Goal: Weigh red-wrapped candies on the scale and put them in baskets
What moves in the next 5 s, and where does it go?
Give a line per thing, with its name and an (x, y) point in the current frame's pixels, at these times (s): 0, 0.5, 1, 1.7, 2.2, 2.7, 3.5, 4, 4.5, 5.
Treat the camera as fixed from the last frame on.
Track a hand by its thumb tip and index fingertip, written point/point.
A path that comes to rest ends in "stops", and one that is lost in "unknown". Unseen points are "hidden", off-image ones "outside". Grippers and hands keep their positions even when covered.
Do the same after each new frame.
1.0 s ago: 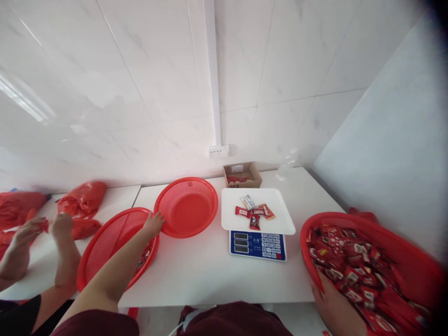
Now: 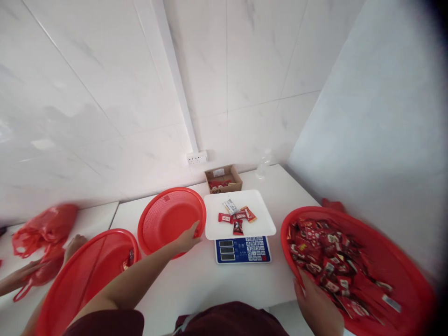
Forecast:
handful of red and white candies: (232, 216) (232, 215) (230, 209) (176, 217) stops
orange-red wrapped candy: (249, 214) (249, 214) (249, 214) (249, 214) (240, 213) (165, 222) stops
handful of red wrapped candies: hidden hidden hidden hidden hidden hidden hidden (337, 249) (287, 254) (296, 266)
left hand: (201, 238)/(197, 220) (250, 225)/(244, 207) (237, 211)/(234, 207) (219, 212)/(219, 201) (232, 218)/(241, 213) (184, 225)/(178, 213) (219, 250)/(221, 237) (250, 254)/(251, 245) (304, 246)/(298, 246) (301, 243)/(317, 258)
right hand: (298, 279)/(297, 268) (298, 280)/(298, 269) (299, 282)/(298, 269) (297, 283)/(292, 269) (297, 282)/(294, 268) (301, 267)/(301, 249) (305, 251)/(298, 244) (340, 246)/(329, 243) (309, 259)/(300, 261) (313, 258)/(299, 247)

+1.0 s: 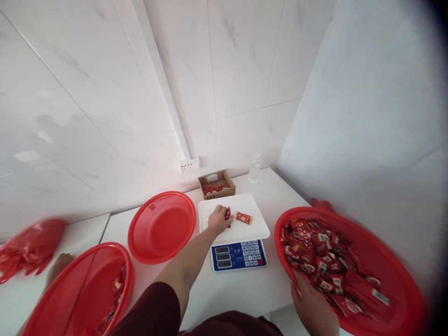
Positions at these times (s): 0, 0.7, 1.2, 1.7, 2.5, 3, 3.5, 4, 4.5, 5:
handful of red and white candies: (225, 215) (170, 226) stops
orange-red wrapped candy: (244, 218) (244, 218) (235, 218) (159, 232) stops
handful of red wrapped candies: hidden hidden hidden hidden hidden (329, 248) (281, 257) (290, 268) (243, 230) (229, 223)
left hand: (232, 216)/(228, 212) (214, 219)/(214, 208) (227, 224)/(236, 218) (179, 234)/(172, 222) (215, 257)/(217, 244) (245, 259)/(247, 250) (296, 248)/(291, 248) (293, 245)/(309, 259) (243, 220)/(251, 222) (219, 223)/(215, 227)
right hand: (295, 285)/(294, 271) (293, 286)/(288, 272) (294, 285)/(290, 271) (297, 269)/(296, 251) (299, 253)/(293, 246) (331, 245)/(321, 243) (302, 261)/(294, 263) (305, 259)/(292, 249) (339, 256)/(330, 249) (316, 273)/(305, 264)

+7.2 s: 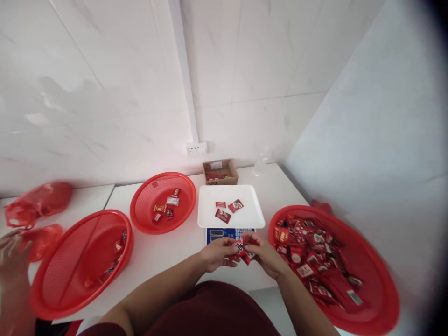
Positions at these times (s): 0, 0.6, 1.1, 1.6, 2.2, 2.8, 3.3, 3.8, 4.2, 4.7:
small red wrapped candy: (247, 256) (236, 217) stops
red candy packet with dark logo: (239, 247) (218, 244) (238, 233) (248, 207) (240, 206) stops
long red wrapped candy: hidden hidden hidden hidden hidden hidden hidden hidden (286, 244) (230, 261)
left hand: (240, 246)/(237, 243) (219, 250)/(214, 243) (224, 247)/(219, 244) (215, 250)/(212, 247) (212, 252)/(210, 249) (230, 251)/(225, 247) (227, 252)/(222, 248) (225, 251)/(221, 247) (232, 252)/(229, 248) (232, 264)/(232, 266)
right hand: (246, 244)/(245, 235) (231, 229)/(230, 224) (240, 229)/(241, 232) (243, 217)/(243, 207) (285, 236)/(283, 231) (292, 271)/(292, 263) (297, 266)/(293, 260) unknown

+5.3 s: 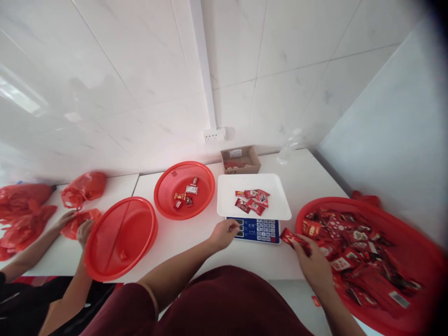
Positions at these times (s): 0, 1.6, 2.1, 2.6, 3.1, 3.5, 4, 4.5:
round red plastic basket: (121, 238) (121, 238) (146, 209) (163, 189) (180, 185) (185, 184) stops
round red plastic basket: (184, 190) hidden (130, 240) stops
handful of red wrapped candies: (246, 200) (246, 200) (246, 200) (246, 200) (246, 200) (246, 200) (252, 195) (198, 177)
long red wrapped candy: (292, 240) (315, 246) (314, 244) (313, 243) (312, 243) stops
right hand: (294, 241)/(295, 237) (316, 245)/(316, 241) stops

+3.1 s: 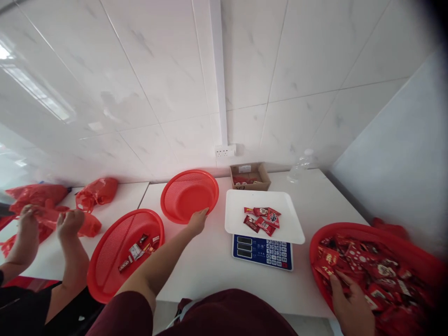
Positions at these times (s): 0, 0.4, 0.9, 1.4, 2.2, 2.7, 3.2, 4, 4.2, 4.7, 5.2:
handful of red wrapped candies: (255, 218) (256, 217) (261, 213) (207, 190) (202, 205) stops
red candy packet with dark logo: (272, 217) (272, 217) (272, 217) (272, 217) (257, 201) hidden hidden hidden hidden hidden hidden
long red wrapped candy: (330, 273) (329, 274) (329, 271) (328, 270) (358, 302) (371, 307) hidden hidden hidden hidden hidden
large red packet with barcode: outside outside outside outside outside outside outside (405, 323) (402, 324) (360, 291) (329, 280)
red candy with white oval label: hidden hidden hidden hidden hidden hidden (356, 292) (373, 287) (358, 278) (364, 288) hidden
left hand: (207, 215)/(210, 210) (274, 237)/(268, 209) (272, 216)/(266, 212) (216, 189)/(211, 189) (261, 207)/(268, 206) (250, 221)/(251, 216) (334, 292)/(345, 294) (368, 295)/(351, 285) (361, 291)/(342, 280) (374, 295)/(353, 286) (321, 266)/(319, 266)
right hand: (333, 276)/(333, 273) (333, 275)/(334, 272) (335, 275)/(333, 271) (337, 275)/(333, 270) (369, 305)/(357, 294) (377, 308)/(361, 289) (354, 307)/(338, 290) outside/(411, 314) outside/(418, 320) (375, 306)/(363, 276) (389, 310)/(387, 290)

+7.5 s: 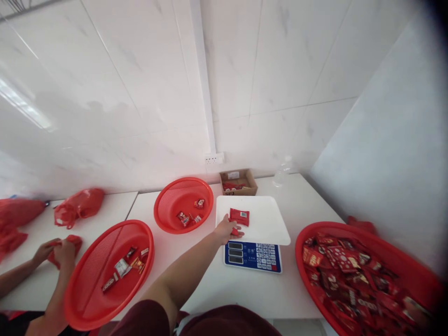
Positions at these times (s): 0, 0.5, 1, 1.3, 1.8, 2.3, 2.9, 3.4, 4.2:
red candy with white oval label: (236, 232) (254, 229) stops
bunch of red candy packets: hidden hidden (356, 272) (290, 254) (285, 246) (270, 225) (247, 259) (251, 274) (257, 283)
red candy packet with white lettering: hidden hidden hidden (275, 261) (259, 250) (235, 229) stops
left hand: (240, 220)/(234, 215) (254, 239)/(257, 225) (293, 270)/(283, 243) (279, 258)/(278, 249) (263, 249)/(253, 238) (239, 230)/(236, 219) (246, 247)/(246, 250) (249, 258)/(254, 270) (257, 266)/(259, 275)

